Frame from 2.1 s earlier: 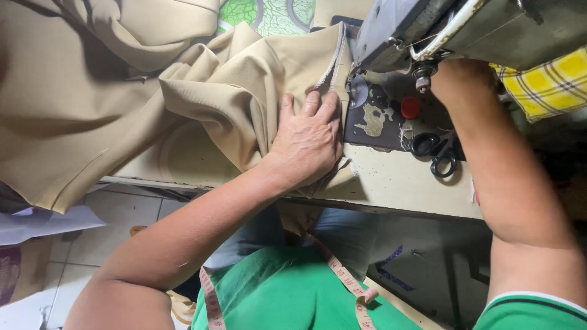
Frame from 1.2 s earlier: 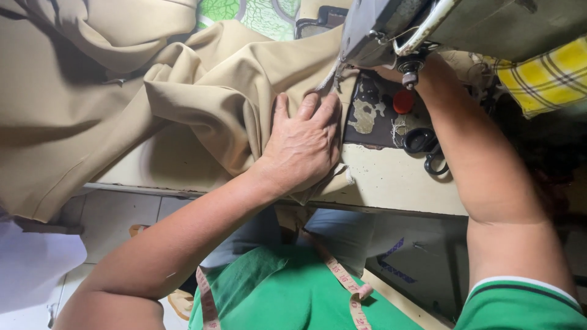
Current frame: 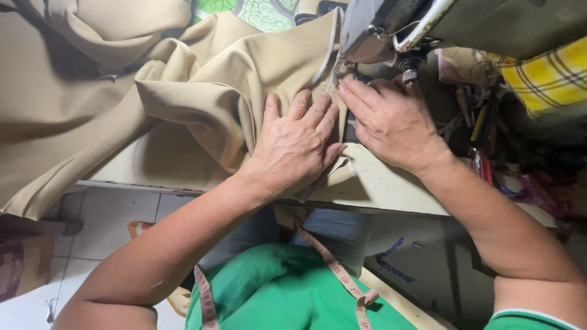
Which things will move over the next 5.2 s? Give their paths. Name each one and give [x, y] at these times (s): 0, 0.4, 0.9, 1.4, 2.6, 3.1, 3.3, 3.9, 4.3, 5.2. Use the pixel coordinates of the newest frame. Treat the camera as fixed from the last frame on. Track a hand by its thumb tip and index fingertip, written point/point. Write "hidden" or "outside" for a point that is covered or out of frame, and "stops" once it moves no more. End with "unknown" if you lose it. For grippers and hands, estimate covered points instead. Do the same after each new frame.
beige trousers: [194, 99] [195, 98] [197, 99] [197, 100] [192, 98] [187, 92] stops
right hand: [358, 118]/[341, 87] [361, 120]/[340, 88] [363, 116]/[342, 83] [366, 115]/[342, 82] [370, 114]/[341, 82] [369, 107]/[340, 79] [365, 108]/[338, 82] [364, 101]/[339, 82] [365, 103]/[340, 82] [346, 83]/[350, 75]

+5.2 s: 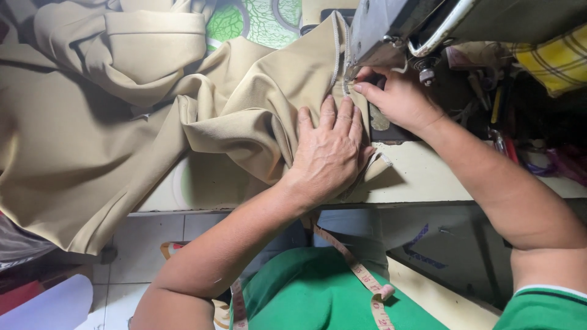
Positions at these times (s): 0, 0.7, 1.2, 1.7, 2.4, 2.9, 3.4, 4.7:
left hand: [373, 151]/[355, 108] [373, 146]/[355, 104] [375, 146]/[357, 105] [374, 146]/[357, 105] [373, 144]/[357, 103] [373, 141]/[357, 101] [396, 163]/[397, 149] [426, 143]/[432, 137]
right hand: [357, 84]/[359, 76] [378, 97]/[374, 83] [397, 63]/[406, 54] [430, 49]/[388, 44] [407, 41]/[390, 33] [411, 43]/[391, 35] [376, 69]/[385, 67] [382, 71]/[385, 73]

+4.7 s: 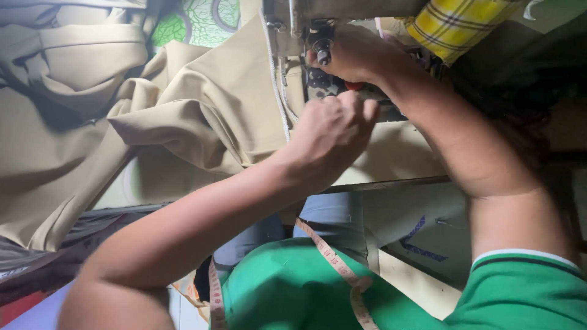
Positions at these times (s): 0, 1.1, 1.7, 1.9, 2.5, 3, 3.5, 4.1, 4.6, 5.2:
beige trousers: [160, 119] [160, 119] [160, 119] [160, 119] [160, 119] [153, 132] [154, 138] [166, 137] [170, 138] [172, 143]
black-handled scissors: hidden [304, 90] [316, 109] [330, 91] [359, 83] stops
left hand: [350, 121]/[355, 114] [315, 99]/[314, 107] [321, 133]/[313, 115] [319, 113]/[317, 95] [298, 113]/[295, 105] [188, 140]/[177, 141] [235, 121]/[227, 133] [294, 189]/[279, 165] [288, 194]/[278, 158] [302, 194]/[279, 140]
right hand: [312, 58]/[319, 60] [318, 66]/[332, 72] [386, 103]/[389, 110] [410, 106]/[405, 109] [490, 172]/[494, 167] [285, 176]/[280, 163] [302, 175]/[284, 163] [299, 150]/[299, 149] [313, 137]/[314, 143] [301, 121]/[299, 131]

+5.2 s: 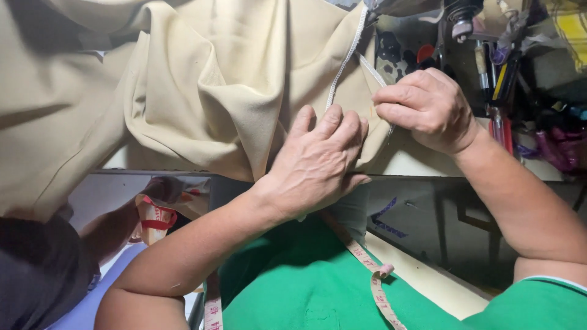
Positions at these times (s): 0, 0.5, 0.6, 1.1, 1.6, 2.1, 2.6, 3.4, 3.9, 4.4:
beige trousers: [197, 92] [199, 94] [199, 94] [199, 96] [201, 97] [202, 94] [207, 86] [210, 87] [206, 93] [188, 94]
left hand: [368, 180]/[361, 117] [367, 175]/[361, 110] [366, 174]/[360, 117] [365, 174]/[360, 120] [364, 176]/[358, 122] [346, 138]/[345, 124] [340, 130]/[367, 109] [348, 132]/[368, 108] [328, 137]/[338, 116] [310, 103]/[302, 76]
right hand: [390, 98]/[377, 108] [389, 96]/[379, 107] [389, 96]/[379, 107] [386, 103]/[378, 112] [378, 98]/[374, 108] [393, 112]/[377, 114] [403, 116]/[389, 117] [402, 120]/[387, 116] [357, 143]/[378, 108] [363, 147]/[369, 117]

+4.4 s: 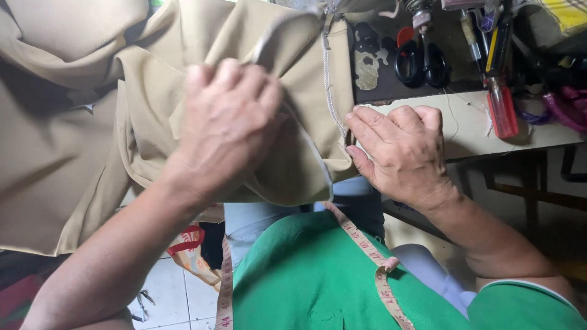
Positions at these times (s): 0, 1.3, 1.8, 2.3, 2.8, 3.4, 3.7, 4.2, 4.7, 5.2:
beige trousers: [179, 119] [160, 89] [159, 88] [157, 93] [157, 92] [153, 93] [158, 100] [156, 107] [157, 108] [176, 109]
left hand: [284, 114]/[271, 91] [326, 135]/[331, 124] [324, 132]/[329, 126] [320, 132]/[327, 125] [320, 137]/[332, 124] [344, 159]/[331, 128] [345, 165]/[339, 119] [350, 164]/[341, 128] [353, 170]/[348, 124] [357, 164]/[342, 152]
right hand: [346, 147]/[348, 115] [352, 111]/[347, 96] [332, 168]/[353, 159] [349, 176]/[357, 162] [361, 106]/[345, 93] [330, 52]/[328, 39] [331, 71]/[326, 59] [334, 92]/[330, 72] [333, 83]/[315, 63] [233, 114]/[212, 84]

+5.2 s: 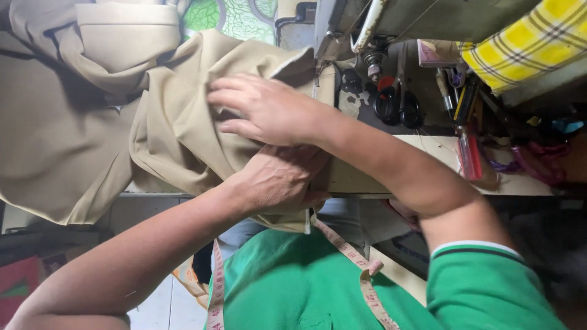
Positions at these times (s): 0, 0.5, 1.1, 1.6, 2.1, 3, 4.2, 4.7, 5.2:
beige trousers: [179, 115] [173, 118] [161, 119] [161, 116] [167, 115] [171, 108] [178, 118] [176, 132] [177, 142]
left hand: [322, 181]/[314, 170] [325, 197]/[329, 148] [322, 192]/[325, 149] [325, 187]/[328, 144] [326, 182]/[331, 138] [327, 165]/[331, 122] [307, 153]/[301, 117] [274, 188]/[256, 198] [302, 221]/[306, 207]
right hand: [224, 126]/[212, 101] [313, 122]/[309, 102] [310, 117]/[308, 105] [314, 113]/[310, 102] [319, 109]/[316, 105] [324, 100]/[320, 96] [349, 110]/[349, 103] [338, 184]/[325, 172] [336, 175]/[342, 175]

